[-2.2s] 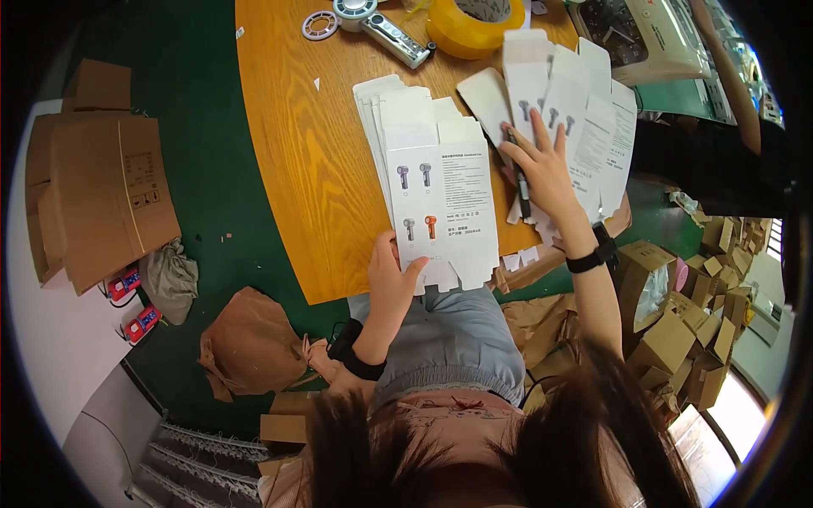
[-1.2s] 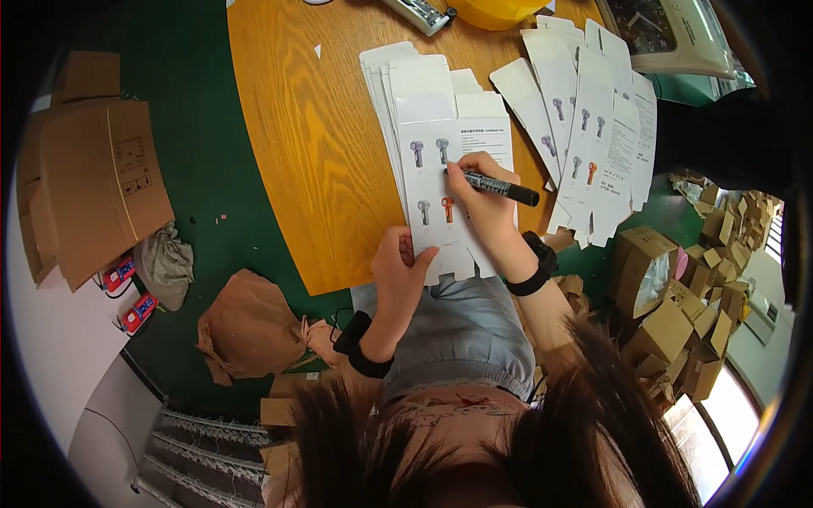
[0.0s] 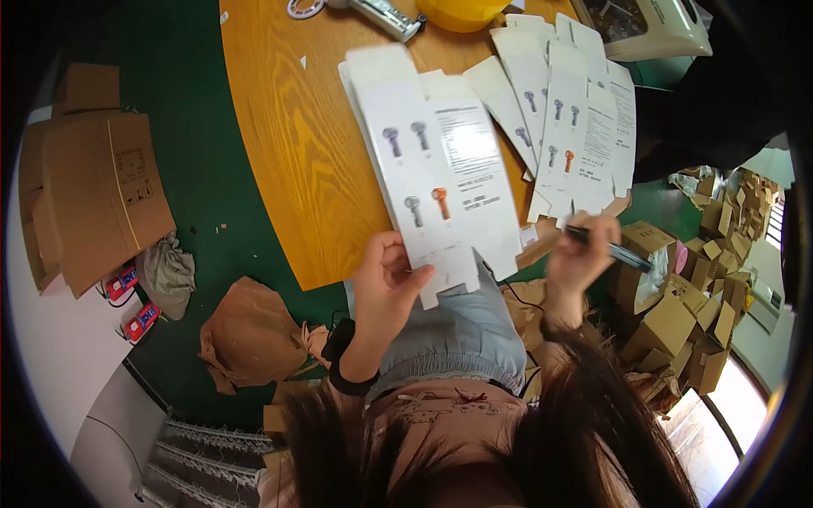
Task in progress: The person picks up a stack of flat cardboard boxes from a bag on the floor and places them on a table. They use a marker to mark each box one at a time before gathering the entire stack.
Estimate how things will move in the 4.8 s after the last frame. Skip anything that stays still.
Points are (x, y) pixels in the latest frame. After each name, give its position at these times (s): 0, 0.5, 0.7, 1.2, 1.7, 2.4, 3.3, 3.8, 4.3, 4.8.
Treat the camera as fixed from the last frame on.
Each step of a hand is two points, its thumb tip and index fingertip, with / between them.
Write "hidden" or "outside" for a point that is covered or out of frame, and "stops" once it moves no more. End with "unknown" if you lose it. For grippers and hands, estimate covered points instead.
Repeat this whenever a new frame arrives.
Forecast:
black marker: (610, 248) (534, 187) (478, 167) (505, 198) (456, 251) (662, 267) (501, 196) (458, 249) (676, 289) (508, 190)
flat white printed box: (438, 175) (559, 107) (559, 107) (559, 107) (559, 107) hidden hidden hidden hidden hidden
flat white printed box: hidden (429, 173) (429, 173) (429, 173) (429, 173) (553, 125) (557, 126) (557, 126) (557, 126) hidden
flat white printed box: hidden hidden hidden hidden hidden (430, 173) (430, 173) (430, 173) (457, 168) (584, 122)
left hand: (437, 265)/(416, 235) (432, 237)/(402, 214) (423, 249)/(399, 238) (422, 250)/(398, 239) (421, 250)/(400, 235) (518, 247)/(496, 205) (420, 253)/(398, 244) (418, 252)/(399, 242) (441, 303)/(428, 273) (424, 251)/(395, 231)
right hand: (594, 220)/(588, 233) (497, 167)/(499, 172) (437, 158)/(441, 162) (449, 180)/(452, 182) (422, 238)/(428, 237) (654, 227)/(647, 231) (448, 178)/(450, 181) (424, 236)/(429, 235) (678, 259)/(668, 258) (467, 172)/(469, 174)

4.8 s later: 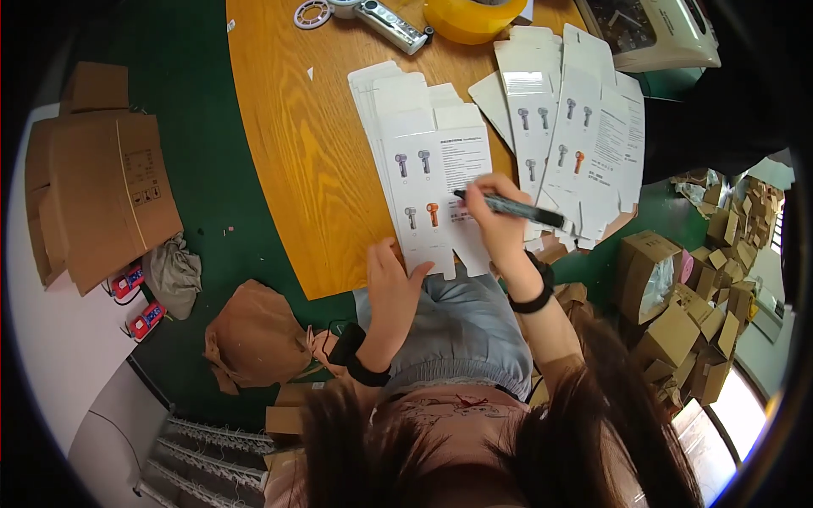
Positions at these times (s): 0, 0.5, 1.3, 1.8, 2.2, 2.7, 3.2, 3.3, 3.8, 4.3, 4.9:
black marker: (512, 207) (473, 186) (463, 254) (683, 307) (489, 201) (476, 187) (460, 259) (461, 254) (644, 308) (508, 202) (482, 192)
flat white printed box: (437, 185) (437, 185) (437, 185) (556, 134) (564, 129) (564, 129) (564, 129) (564, 129) (564, 129) hidden hidden
flat white printed box: hidden hidden hidden (437, 184) (437, 184) (437, 184) (437, 184) (437, 184) (473, 183) (577, 122) (577, 122)
left hand: (429, 263)/(401, 243) (425, 266)/(403, 257) (417, 262)/(398, 255) (515, 266)/(492, 233) (422, 260)/(400, 243) (420, 263)/(402, 252) (417, 262)/(402, 251) (414, 261)/(399, 250) (456, 295)/(443, 269) (420, 256)/(389, 232) (411, 259)/(392, 251)
right hand: (472, 188)/(474, 190) (436, 176)/(442, 178) (431, 241)/(436, 241) (684, 275)/(675, 274) (450, 186)/(454, 187) (440, 176)/(444, 177) (426, 243)/(430, 243) (426, 242)/(430, 243) (641, 285)/(631, 285) (473, 181)/(475, 186) (441, 178)/(443, 184)

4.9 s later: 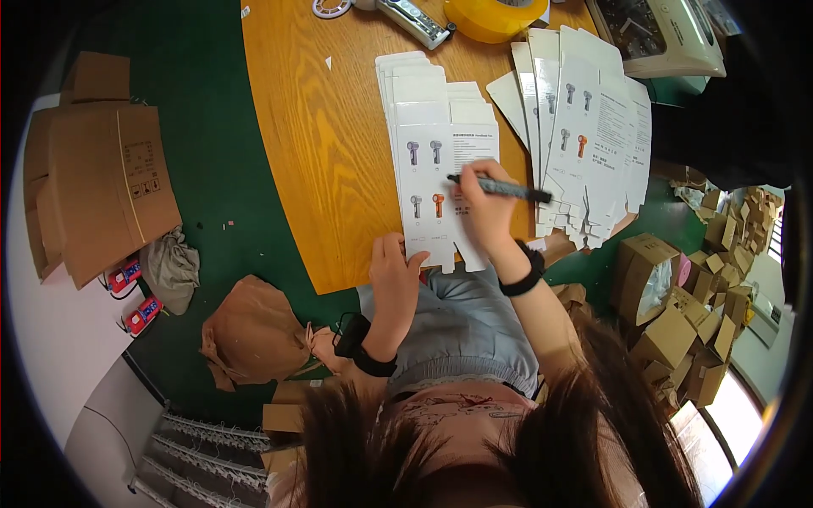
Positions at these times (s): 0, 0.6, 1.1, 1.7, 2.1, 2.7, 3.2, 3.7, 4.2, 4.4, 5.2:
black marker: (500, 188) (457, 251) (692, 321) (481, 176) (499, 201) (473, 242) (689, 309) (482, 165) (489, 216) (470, 233) (688, 295)
flat white printed box: (446, 178) (446, 178) (590, 155) (604, 130) (604, 130) (604, 130) hidden hidden hidden hidden hidden
flat white printed box: hidden hidden (444, 175) (444, 175) (444, 175) (444, 175) (593, 152) (604, 141) (604, 141) (604, 141) hidden
flat white printed box: hidden hidden hidden hidden hidden hidden (444, 165) (444, 165) (444, 165) (444, 165) (601, 141)
left hand: (425, 254)/(406, 245) (420, 251)/(404, 244) (552, 273)/(536, 243) (423, 253)/(404, 239) (423, 253)/(405, 242) (421, 249)/(406, 240) (539, 263)/(521, 224) (428, 245)/(404, 229) (427, 244)/(405, 227) (423, 243)/(403, 227) (540, 249)/(515, 204)
right hand: (460, 173)/(462, 179) (428, 234)/(433, 237) (699, 292)/(687, 295) (443, 162)/(446, 166) (458, 182)/(458, 187) (442, 228)/(445, 230) (690, 271)/(680, 268) (445, 152)/(448, 155) (450, 197)/(451, 200) (433, 222)/(435, 223) (686, 254)/(679, 254)

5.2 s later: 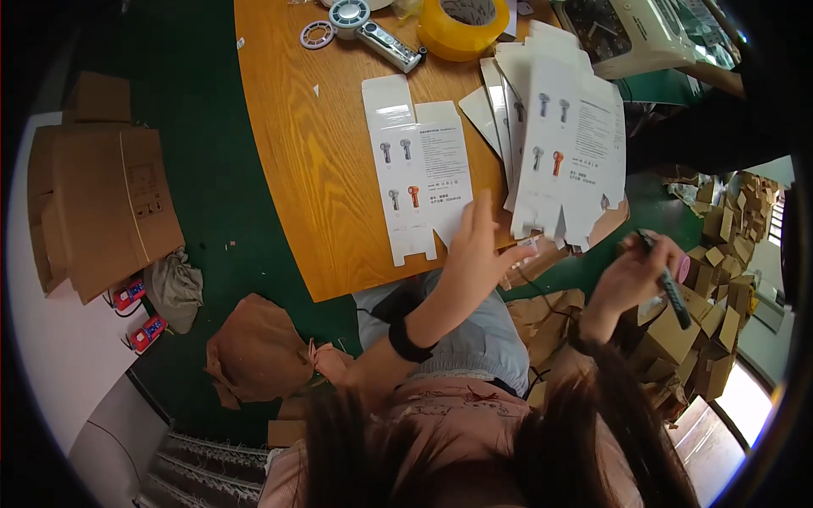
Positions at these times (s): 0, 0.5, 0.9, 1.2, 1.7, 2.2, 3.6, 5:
black marker: (666, 279) (448, 166) (471, 191) (447, 234) (596, 252) (643, 203) (550, 210) hidden
flat white printed box: (418, 171) (418, 171) (418, 171) (418, 171) (418, 171) (416, 207) hidden hidden
thick stack of flat white boxes: hidden hidden hidden hidden hidden hidden (466, 174) (377, 154)
left hand: (514, 248)/(488, 208) (417, 250)/(391, 227) (416, 248)/(393, 225) (412, 247)/(392, 224) (414, 226)/(378, 200) (408, 232)/(365, 190) (428, 196)/(415, 159) (358, 172)/(348, 150)
right hand: (660, 240)/(653, 240) (418, 157)/(421, 162) (434, 176)/(437, 181) (416, 225)/(420, 227) (583, 211)/(588, 201) (631, 177)/(638, 170) (512, 196)/(520, 179) (556, 157)/(597, 147)

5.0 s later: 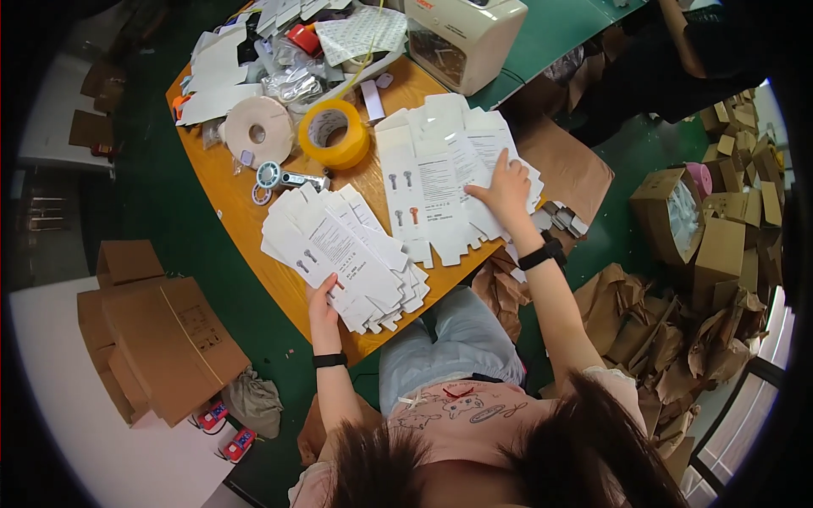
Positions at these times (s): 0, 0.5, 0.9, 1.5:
thick stack of flat white boxes: (343, 257) (345, 252) (333, 269) (334, 328)
small bunch of flat white boxes: (485, 163) (484, 165) (573, 135) (321, 314)
left hand: (333, 276)/(323, 262) (330, 275)/(322, 260) (319, 293)/(311, 276) (310, 338)/(306, 323)
right hand: (475, 185)/(506, 153) (491, 177)/(505, 161) (583, 172)/(592, 155) (350, 309)/(351, 277)

